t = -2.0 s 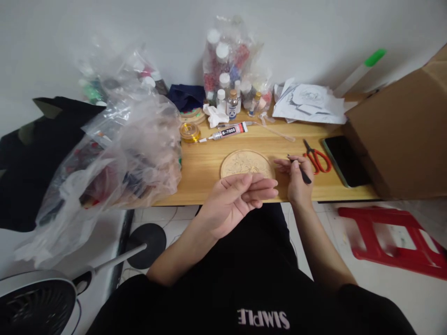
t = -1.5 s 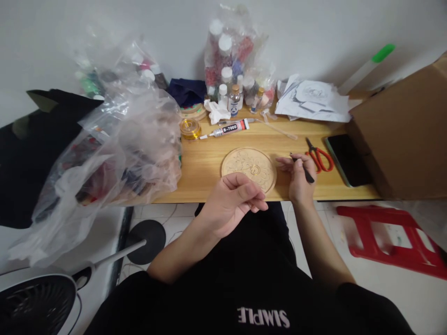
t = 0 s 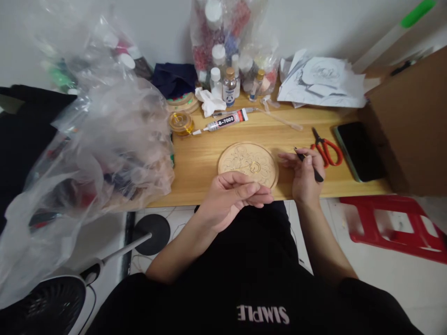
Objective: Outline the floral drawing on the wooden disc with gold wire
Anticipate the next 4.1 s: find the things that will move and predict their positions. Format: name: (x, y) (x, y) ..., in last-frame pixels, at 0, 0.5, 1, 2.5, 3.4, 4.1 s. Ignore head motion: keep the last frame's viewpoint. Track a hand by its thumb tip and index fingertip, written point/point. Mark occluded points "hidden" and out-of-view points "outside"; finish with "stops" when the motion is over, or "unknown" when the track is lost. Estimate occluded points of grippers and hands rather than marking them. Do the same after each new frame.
black tweezers: (309, 165) (310, 164) (309, 164) (307, 165) (317, 173) (312, 188)
left hand: (268, 187)/(255, 187) (266, 177)/(258, 184) (261, 178)/(251, 186) (181, 207)/(176, 203) (176, 222)/(169, 220) (206, 224)/(202, 210)
right hand: (307, 156)/(297, 153) (309, 155)/(298, 154) (309, 155)/(297, 153) (308, 156)/(295, 154) (324, 159)/(305, 158) (325, 178)/(300, 173)

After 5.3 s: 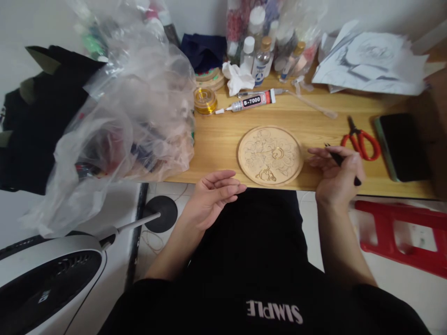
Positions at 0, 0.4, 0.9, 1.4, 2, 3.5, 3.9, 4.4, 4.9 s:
black tweezers: (344, 164) (341, 164) (340, 167) (344, 166) (298, 195) (305, 199) (301, 198) (305, 203) (311, 204)
left hand: (242, 189)/(234, 175) (204, 189)/(204, 195) (195, 190)/(190, 187) (188, 186)/(189, 185) (261, 182)/(253, 176) (276, 194)/(268, 189) (273, 193)/(264, 186) (276, 186)/(262, 175) (280, 181)/(266, 175)
right hand: (361, 153)/(330, 151) (354, 153)/(327, 151) (347, 156)/(324, 151) (353, 156)/(328, 151) (266, 192)/(267, 178) (267, 200)/(272, 192) (268, 197)/(267, 183) (268, 192)/(273, 181) (280, 202)/(283, 181)

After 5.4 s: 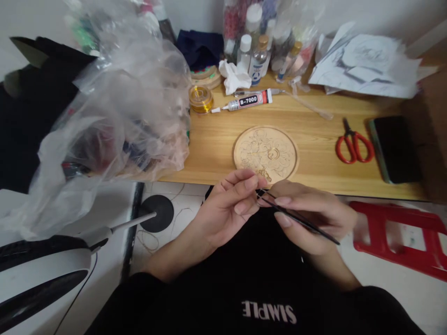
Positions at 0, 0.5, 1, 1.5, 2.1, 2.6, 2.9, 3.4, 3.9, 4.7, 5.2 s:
black tweezers: (297, 217) (305, 220) (308, 216) (306, 216) (305, 212) (310, 208) (315, 209) (315, 201) (301, 198) (308, 207) (304, 206)
left hand: (264, 181)/(255, 173) (262, 183)/(255, 177) (265, 184)/(256, 178) (263, 183)/(255, 177) (260, 181)/(253, 177) (258, 178)/(252, 173) (260, 178)/(252, 172) (237, 182)/(227, 190) (212, 188)/(209, 195) (249, 183)/(260, 181) (249, 181)/(263, 179)
right hand: (271, 215)/(273, 203) (273, 215)/(277, 203) (274, 213)/(282, 201) (271, 213)/(278, 201) (273, 208)/(273, 199) (278, 203)/(281, 191) (282, 204)/(285, 195) (281, 196)/(283, 184) (270, 196)/(273, 182) (277, 203)/(280, 189) (274, 203)/(276, 191)

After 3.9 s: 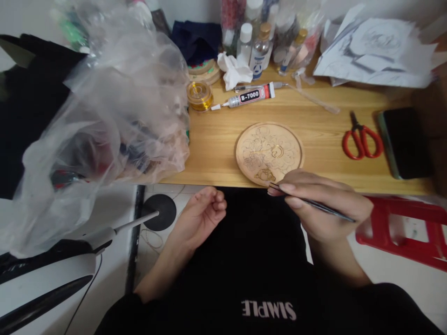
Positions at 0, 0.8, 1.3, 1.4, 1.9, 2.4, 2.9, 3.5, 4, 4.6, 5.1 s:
black tweezers: (312, 203) (324, 216) (319, 215) (318, 215) (319, 215) (319, 213) (320, 215) (323, 213) (327, 212) (316, 223) (330, 228)
left hand: (215, 192)/(211, 198) (257, 189)/(268, 188) (257, 187)/(272, 185) (257, 186)/(271, 186) (257, 187)/(269, 185) (259, 190)/(273, 187) (260, 188)/(275, 184) (253, 188)/(274, 182) (253, 186)/(272, 179) (270, 188)/(268, 193) (224, 171)/(213, 184)
right hand: (277, 199)/(283, 187) (286, 208)/(293, 197) (283, 209)/(289, 201) (283, 209)/(288, 200) (285, 209)/(287, 201) (284, 211)/(284, 204) (288, 212)/(291, 203) (285, 205)/(284, 196) (294, 201)/(286, 195) (284, 208)/(279, 211) (287, 217)/(288, 213)

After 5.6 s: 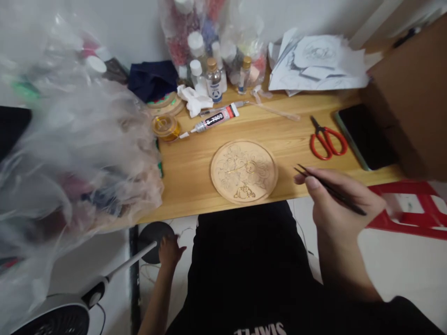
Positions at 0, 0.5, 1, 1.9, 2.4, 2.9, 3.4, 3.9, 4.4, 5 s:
black tweezers: (330, 190) (304, 174) (277, 175) (274, 176) (275, 175) (284, 174) (284, 178) (273, 179) (270, 178) (274, 168)
left hand: (188, 233)/(182, 228) (233, 213)/(238, 192) (244, 199)/(256, 172) (248, 194)/(250, 171) (240, 183)/(249, 176) (234, 169)/(242, 161) (236, 167)/(243, 163) (248, 202)/(249, 177) stops
right hand: (300, 183)/(308, 170) (289, 168)/(285, 154) (268, 173)/(258, 162) (264, 174)/(254, 162) (267, 172)/(256, 157) (270, 171)/(269, 156) (267, 173)/(264, 162) (260, 181)/(255, 167) (258, 178)/(252, 169) (258, 176)/(252, 169)

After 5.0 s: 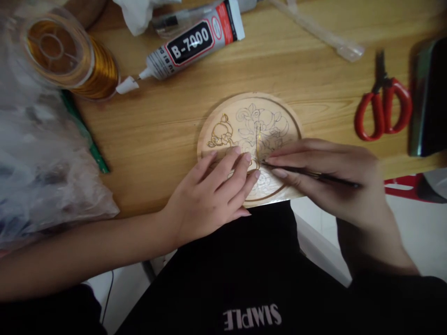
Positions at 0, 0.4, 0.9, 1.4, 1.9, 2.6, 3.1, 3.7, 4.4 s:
black tweezers: (311, 174) (311, 161) (304, 180) (303, 184) (307, 179) (307, 175) (309, 172) (304, 166) (306, 156)
right hand: (275, 179)/(266, 169) (282, 170)/(265, 167) (275, 182)/(266, 169) (275, 182)/(267, 169) (277, 178)/(269, 167) (275, 176)/(265, 163) (281, 172)/(264, 168) (277, 170)/(262, 161) (285, 163)/(264, 164)

